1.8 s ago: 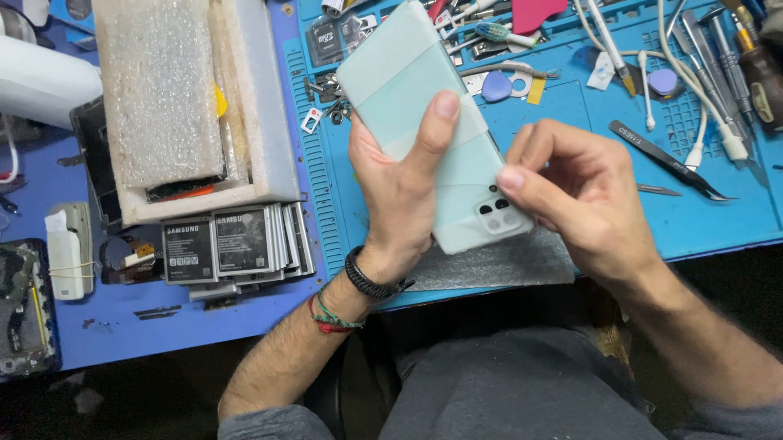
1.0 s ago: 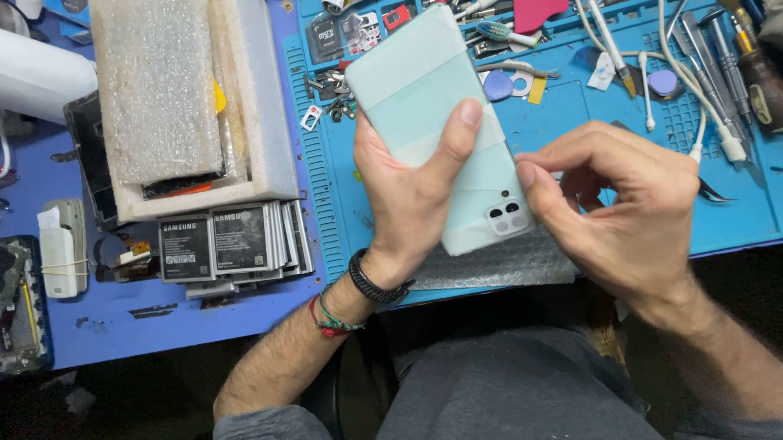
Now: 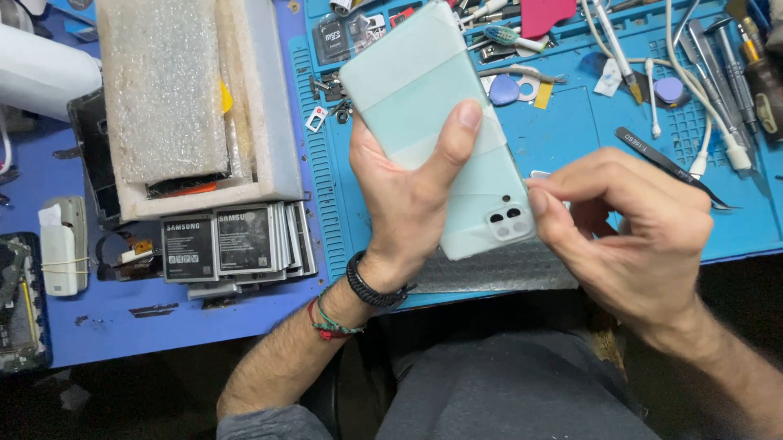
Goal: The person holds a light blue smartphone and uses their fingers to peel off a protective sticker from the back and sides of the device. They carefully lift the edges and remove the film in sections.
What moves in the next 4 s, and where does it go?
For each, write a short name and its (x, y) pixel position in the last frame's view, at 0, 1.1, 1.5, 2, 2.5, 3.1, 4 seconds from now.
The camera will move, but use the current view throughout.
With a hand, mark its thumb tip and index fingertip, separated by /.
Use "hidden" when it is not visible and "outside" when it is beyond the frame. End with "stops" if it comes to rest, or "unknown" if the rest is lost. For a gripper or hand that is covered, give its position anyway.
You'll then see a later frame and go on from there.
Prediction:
left hand: (469, 111)/(436, 86) (472, 111)/(446, 91) (462, 111)/(433, 86) (462, 107)/(433, 85) (450, 101)/(421, 80) (455, 105)/(424, 82) (470, 112)/(441, 87)
right hand: (531, 185)/(540, 195) (520, 146)/(533, 166) (515, 163)/(529, 181) (515, 155)/(529, 170) (521, 186)/(530, 199) (520, 180)/(530, 196) (518, 158)/(528, 181)

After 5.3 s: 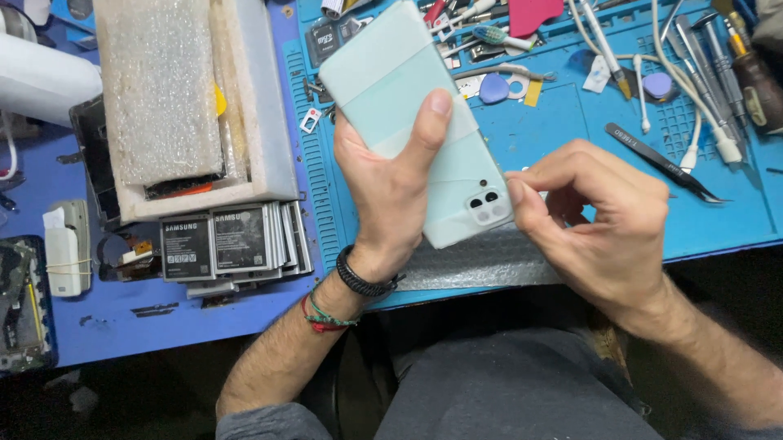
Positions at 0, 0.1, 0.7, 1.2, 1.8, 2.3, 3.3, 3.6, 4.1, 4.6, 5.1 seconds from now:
light blue smartphone: (416, 125) (426, 130) (427, 129) (422, 127) (427, 125) (466, 148) (460, 191) (481, 205) (466, 197) (466, 193) (473, 200)
left hand: (439, 98)/(419, 87) (450, 105)/(428, 88) (448, 106)/(417, 77) (440, 102)/(411, 81) (425, 98)/(411, 81) (470, 124)/(429, 91) (453, 105)/(428, 117) (488, 123)/(451, 135) (468, 111)/(437, 123) (466, 107)/(435, 126) (481, 121)/(448, 130)
right hand: (511, 177)/(522, 195) (502, 142)/(518, 168) (519, 213)/(505, 204) (502, 185)/(516, 201) (513, 241)/(515, 217) (509, 180)/(516, 166) (495, 147)/(524, 181) (510, 112)/(526, 179) (505, 141)/(529, 187) (504, 156)/(517, 176) (520, 113)/(529, 172)

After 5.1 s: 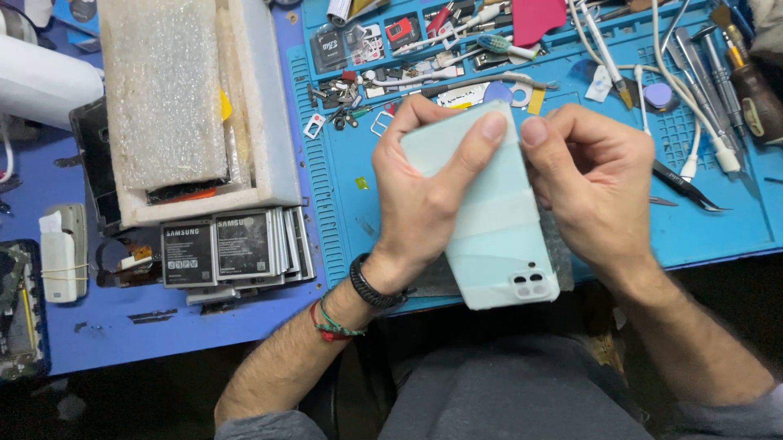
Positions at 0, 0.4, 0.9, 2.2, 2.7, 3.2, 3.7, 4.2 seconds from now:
right hand: (529, 121)/(536, 179) (531, 172)/(534, 183) (530, 152)/(539, 170) (527, 147)/(532, 168) (523, 164)/(533, 186) (520, 164)/(533, 186) (538, 113)/(539, 125) (497, 199)/(508, 145)

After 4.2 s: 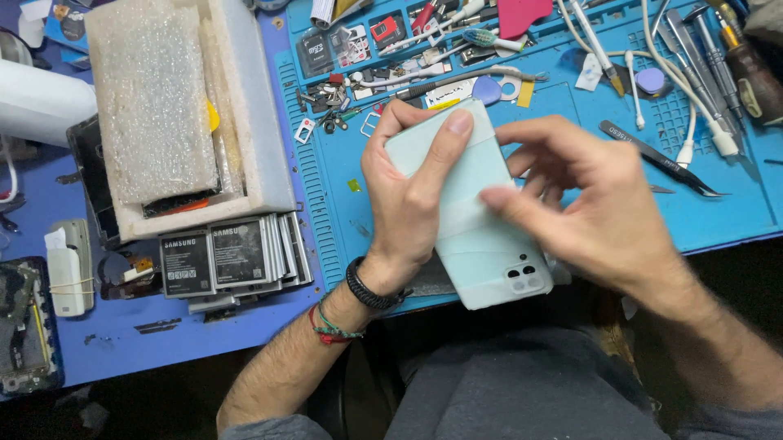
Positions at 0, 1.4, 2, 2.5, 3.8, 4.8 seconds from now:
light blue smartphone: (470, 205) (468, 205) (474, 213) (477, 215) (467, 209) (486, 246)
left hand: (462, 121)/(437, 140) (462, 128)/(434, 143) (475, 140)/(446, 151) (477, 138)/(448, 149) (470, 131)/(439, 145) (548, 201)/(497, 184)
right hand: (486, 196)/(494, 143) (511, 174)/(529, 182) (509, 150)/(531, 161) (511, 143)/(529, 153) (511, 165)/(524, 182) (548, 180)/(536, 180)

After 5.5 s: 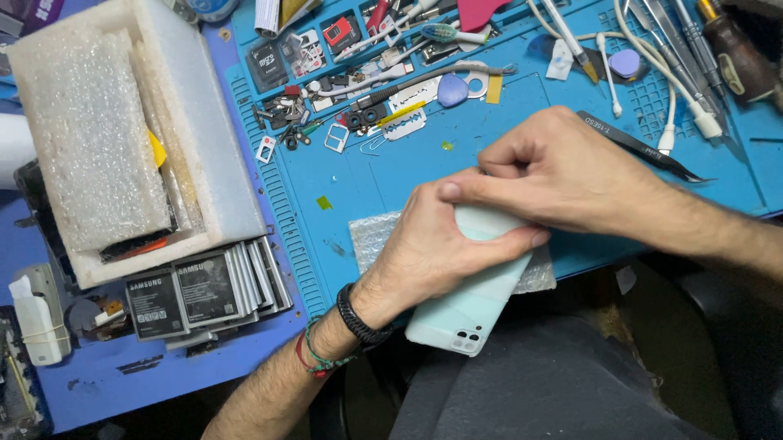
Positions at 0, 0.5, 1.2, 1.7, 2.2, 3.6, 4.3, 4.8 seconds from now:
left hand: (540, 233)/(522, 198) (545, 240)/(491, 231) (544, 243)/(517, 230) (545, 236)/(482, 225) (548, 243)/(525, 219) (536, 228)/(516, 209) (539, 237)/(486, 229) (545, 243)/(493, 233)
right hand: (449, 190)/(544, 182) (486, 204)/(547, 218) (435, 190)/(536, 187) (548, 226)/(526, 226) (437, 184)/(538, 186) (461, 188)/(541, 186) (527, 207)/(543, 219) (546, 215)/(550, 222)

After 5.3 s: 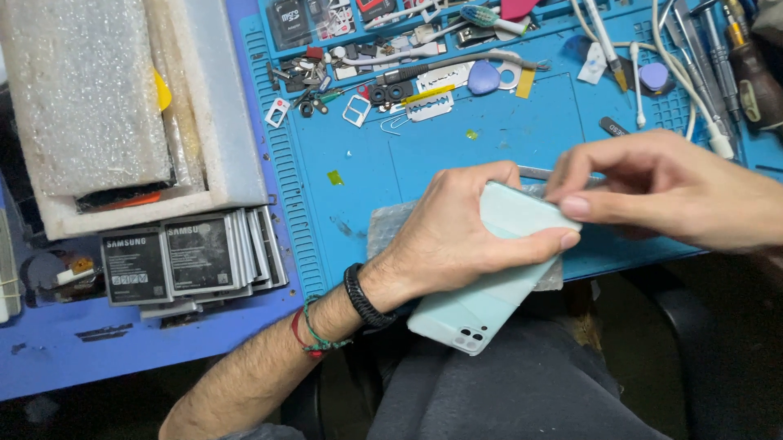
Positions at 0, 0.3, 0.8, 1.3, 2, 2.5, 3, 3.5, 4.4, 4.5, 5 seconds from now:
left hand: (570, 237)/(504, 224) (566, 237)/(537, 218) (571, 243)/(511, 222) (571, 243)/(510, 224) (568, 242)/(518, 227) (547, 245)/(530, 219) (556, 242)/(531, 220) (554, 245)/(519, 228) (561, 245)/(516, 228) (568, 247)/(515, 229) (567, 247)/(520, 228)
right hand: (566, 208)/(564, 228) (495, 181)/(559, 200) (581, 210)/(580, 212) (576, 209)/(577, 214) (554, 199)/(557, 200) (518, 184)/(525, 190) (540, 195)/(547, 198) (549, 201)/(551, 200) (559, 207)/(559, 206) (578, 217)/(575, 216) (572, 210)/(572, 215)

